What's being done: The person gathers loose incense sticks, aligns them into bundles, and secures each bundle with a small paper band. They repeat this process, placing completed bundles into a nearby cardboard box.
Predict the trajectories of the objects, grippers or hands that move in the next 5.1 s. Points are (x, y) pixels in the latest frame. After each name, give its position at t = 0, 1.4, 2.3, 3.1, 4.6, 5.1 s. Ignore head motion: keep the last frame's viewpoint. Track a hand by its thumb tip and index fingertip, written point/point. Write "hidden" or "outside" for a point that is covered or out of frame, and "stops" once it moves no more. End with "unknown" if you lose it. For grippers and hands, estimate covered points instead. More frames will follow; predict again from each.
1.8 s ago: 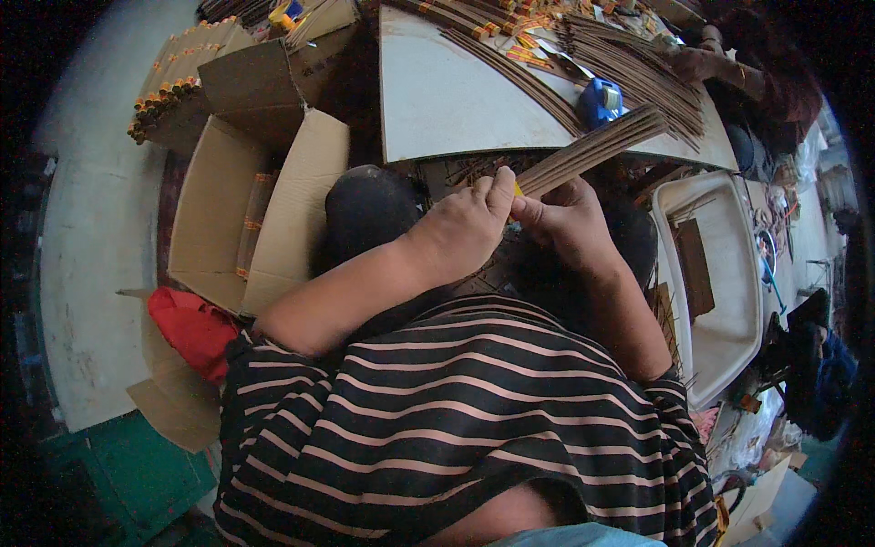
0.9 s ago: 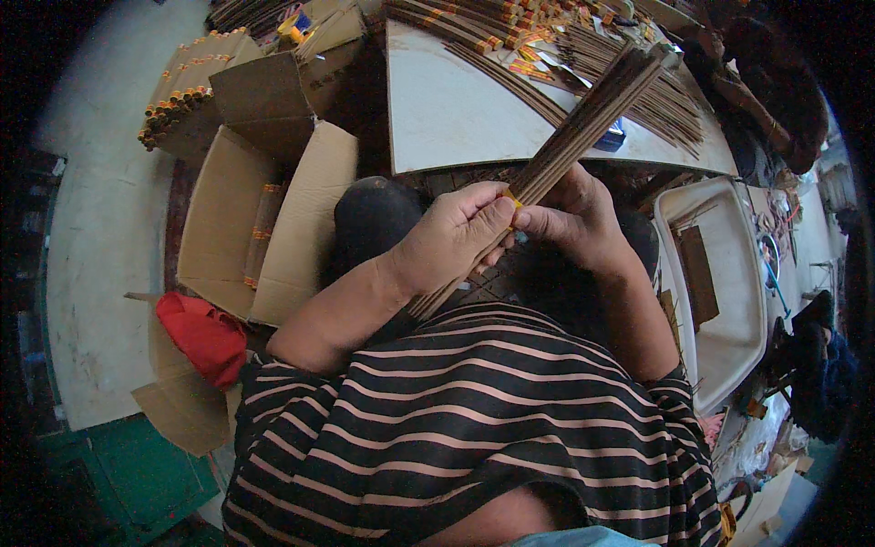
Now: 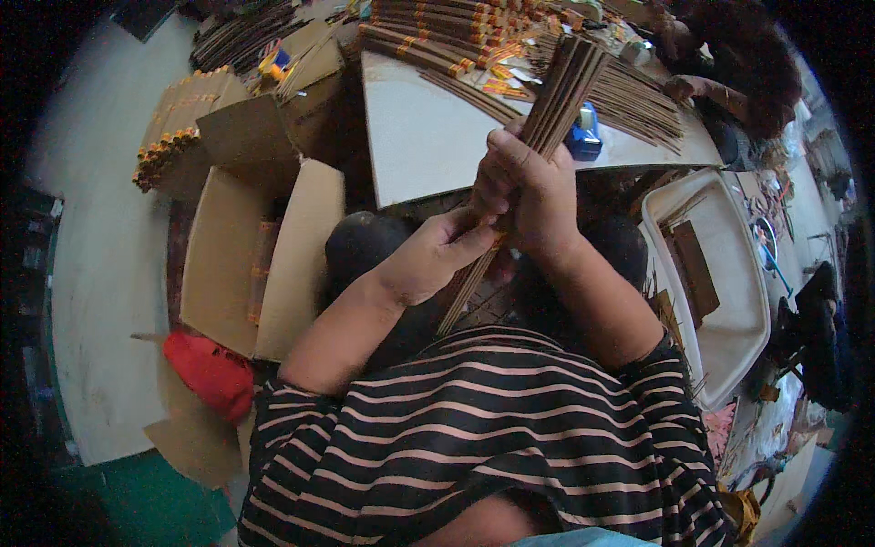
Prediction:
bundle of brown incense sticks: (520, 171) (504, 96) (573, 80) (597, 93) (582, 95) (564, 131)
small piece of clear tape: hidden hidden hidden hidden (599, 131) (559, 158)
left hand: (494, 224)/(508, 230) (489, 116)/(525, 120) (569, 75)/(577, 93) (596, 93)/(597, 113) (572, 96)/(582, 117) (548, 143)/(558, 159)
right hand: (499, 133)/(510, 157) (628, 140)/(623, 139) (586, 139)/(587, 151) (599, 140)/(598, 146) (609, 142)/(613, 150) (566, 166)/(571, 170)

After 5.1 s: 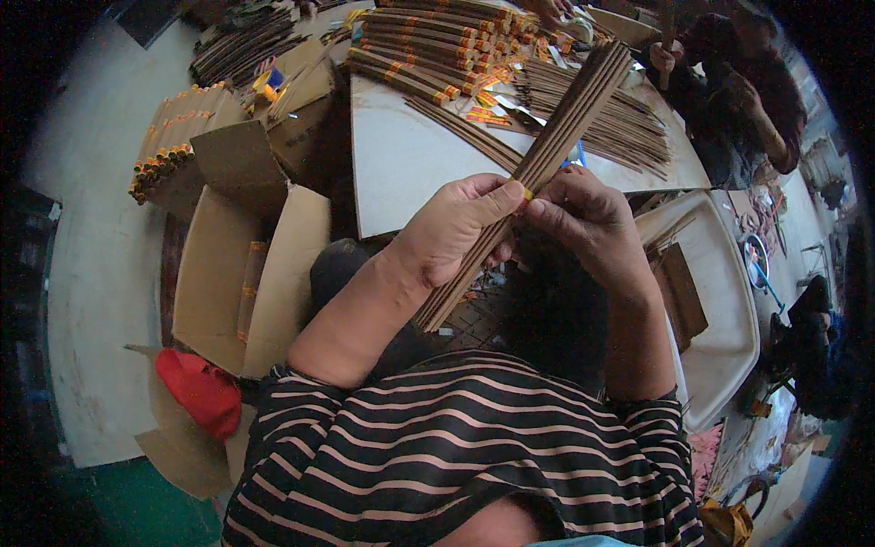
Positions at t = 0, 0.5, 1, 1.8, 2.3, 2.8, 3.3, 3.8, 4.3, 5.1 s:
bundle of brown incense sticks: (533, 171) (536, 183) (541, 193) (546, 202) (553, 213) (572, 214) (532, 199) (515, 171) (508, 171) (436, 118)
left hand: (516, 185)/(527, 199) (516, 196)/(528, 215) (514, 205)/(533, 226) (509, 208)/(536, 234) (519, 223)/(540, 249) (538, 236)/(548, 258) (487, 223)/(522, 233) (466, 213)/(516, 217) (466, 215)/(511, 198) (409, 167)/(451, 153)
right hand: (533, 209)/(539, 212) (528, 223)/(539, 224) (526, 234)/(537, 204) (544, 247)/(524, 195) (532, 252)/(524, 209) (535, 254)/(530, 215) (522, 271)/(513, 236) (524, 250)/(483, 211) (491, 226)/(487, 161) (442, 281)/(436, 249)

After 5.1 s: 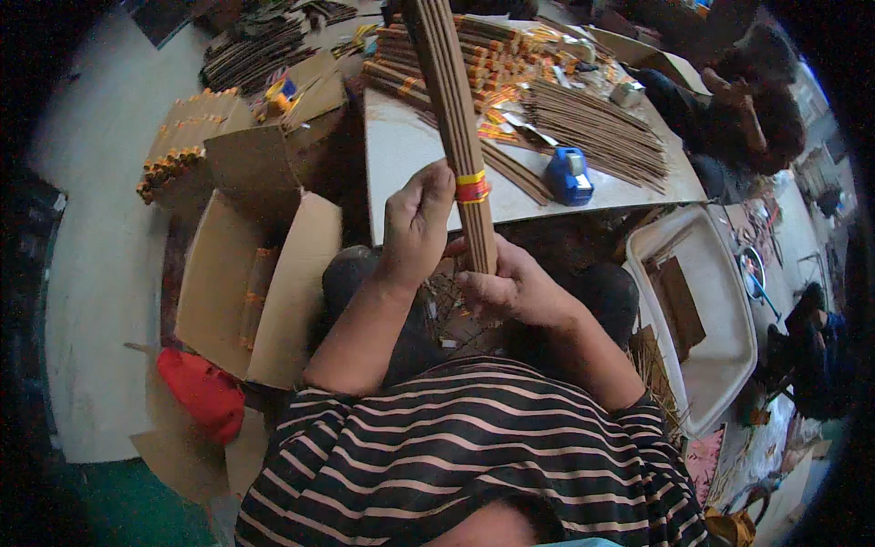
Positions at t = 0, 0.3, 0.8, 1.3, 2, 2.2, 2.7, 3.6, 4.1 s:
bundle of brown incense sticks: (459, 130) (394, 115) (427, 123) (437, 185) (439, 203) (435, 213) (423, 179) (427, 127) (460, 156)
left hand: (437, 172)/(471, 163) (417, 94)/(422, 79) (450, 77)/(435, 73) (402, 64)/(404, 68) (429, 86)/(430, 68) (421, 87)/(429, 60) (448, 124)/(430, 117) (456, 80)/(448, 71) (491, 152)/(462, 82)
right hand: (461, 281)/(454, 253) (449, 250)/(446, 226) (408, 159)/(414, 142) (406, 206)/(429, 203) (400, 228)/(422, 227) (402, 233)/(417, 226) (410, 214)/(417, 171) (407, 139)/(409, 119) (476, 144)/(503, 92)

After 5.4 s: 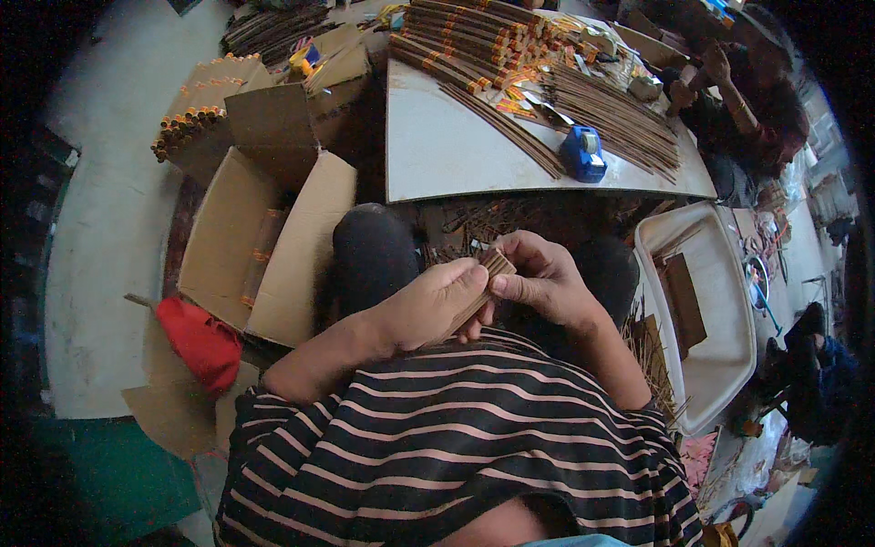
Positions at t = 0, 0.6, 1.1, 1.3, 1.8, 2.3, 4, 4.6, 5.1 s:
bundle of brown incense sticks: (462, 304) (466, 248) (446, 229) (446, 224) (449, 226) (384, 254) (409, 313) (427, 288) (445, 284)
red and yellow paper band: hidden hidden hidden hidden (526, 102) (505, 115) (491, 227) (478, 234) (482, 232)
left hand: (484, 266)/(493, 295) (468, 233)/(477, 266) (446, 223)/(450, 247) (446, 219)/(449, 243) (447, 221)/(452, 245) (407, 184)/(431, 203) (466, 234)/(479, 248) (468, 237)/(483, 230) (469, 231)/(490, 234)
right hand: (494, 283)/(489, 260) (500, 175)/(500, 175) (521, 103)/(532, 101) (520, 102)/(533, 98) (545, 90)/(553, 93) (536, 124)/(540, 136) (502, 236)/(495, 237) (480, 241)/(488, 251) (486, 243)/(489, 253)

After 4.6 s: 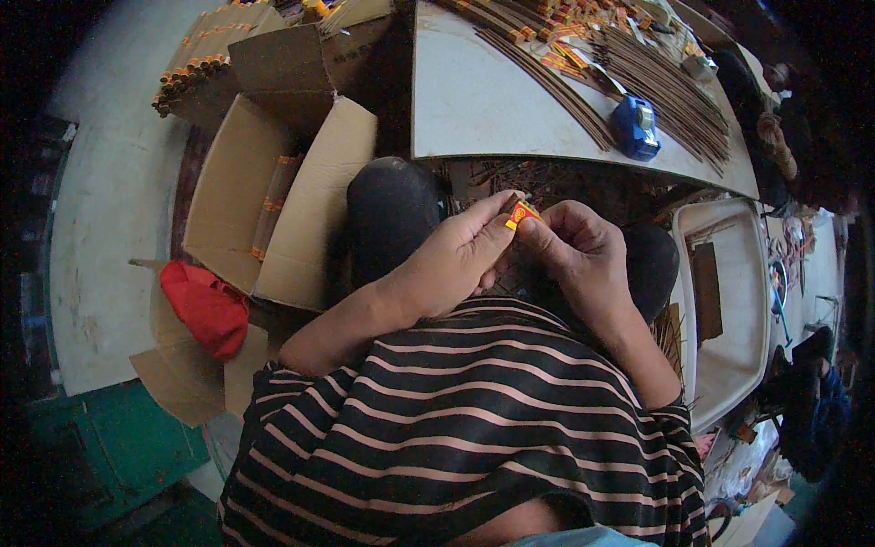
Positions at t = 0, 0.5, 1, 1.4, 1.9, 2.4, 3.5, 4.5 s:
bundle of brown incense sticks: (458, 273) (479, 273) (486, 275) (495, 265) (516, 274) (524, 291) (506, 310) (491, 284)
red and yellow paper band: (522, 216) (528, 216) (530, 219) (535, 218) (551, 233) (563, 255) (568, 286) (551, 227)
left hand: (511, 220)/(527, 208) (515, 216)/(535, 216) (511, 211)/(535, 223) (524, 217)/(534, 210) (538, 239)/(540, 201) (552, 256)/(532, 202) (554, 253)/(569, 246) (540, 228)/(545, 232)
right hand: (525, 227)/(532, 237) (532, 230)/(533, 239) (535, 233)/(546, 247) (547, 220)/(562, 225) (554, 250)/(546, 246) (561, 277)/(545, 255) (578, 292)/(566, 276) (549, 245)/(551, 248)

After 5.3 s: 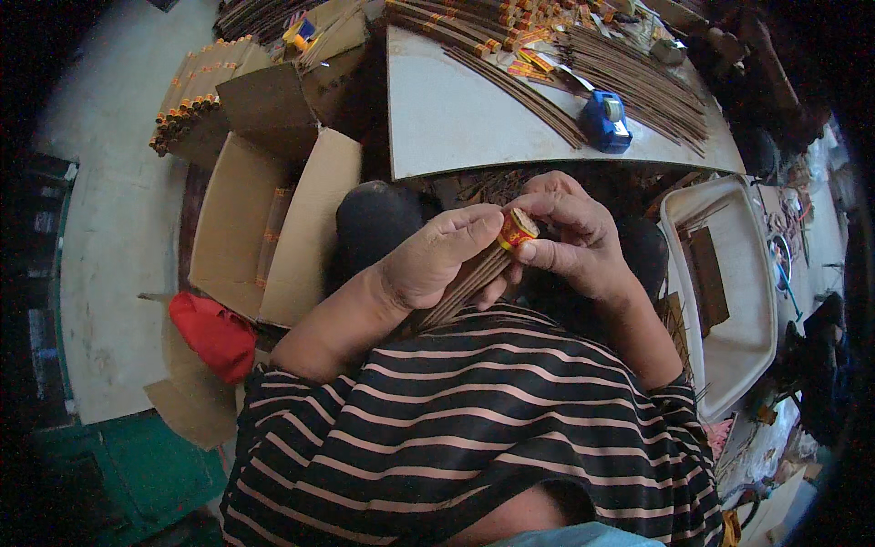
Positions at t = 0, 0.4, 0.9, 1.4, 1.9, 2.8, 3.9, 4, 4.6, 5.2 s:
bundle of brown incense sticks: (446, 304) (443, 306) (448, 301) (458, 300) (464, 249) (562, 136) (563, 129) (559, 121) (498, 219) (489, 245)
red and yellow paper band: (515, 234) (527, 225) (519, 214) (528, 223) (536, 169) (616, 83) (613, 76) (617, 66) (591, 135) (585, 151)
small piece of clear tape: hidden hidden hidden hidden hidden hidden (615, 172) (629, 164) (596, 148) hidden
left hand: (494, 210)/(525, 236) (516, 225)/(527, 238) (501, 199)/(520, 235) (521, 215)/(535, 238) (537, 158)/(540, 183) (615, 72)/(615, 90) (613, 66)/(613, 83) (615, 56)/(617, 75) (587, 129)/(595, 152) (583, 149)/(590, 173)
right hand: (518, 257)/(516, 212) (517, 254)/(526, 218) (524, 235)/(520, 205) (527, 241)/(526, 214) (555, 183)/(550, 157) (622, 132)/(620, 138) (622, 172)/(622, 182) (639, 163)/(637, 172) (606, 158)/(608, 165) (588, 169)/(601, 180)

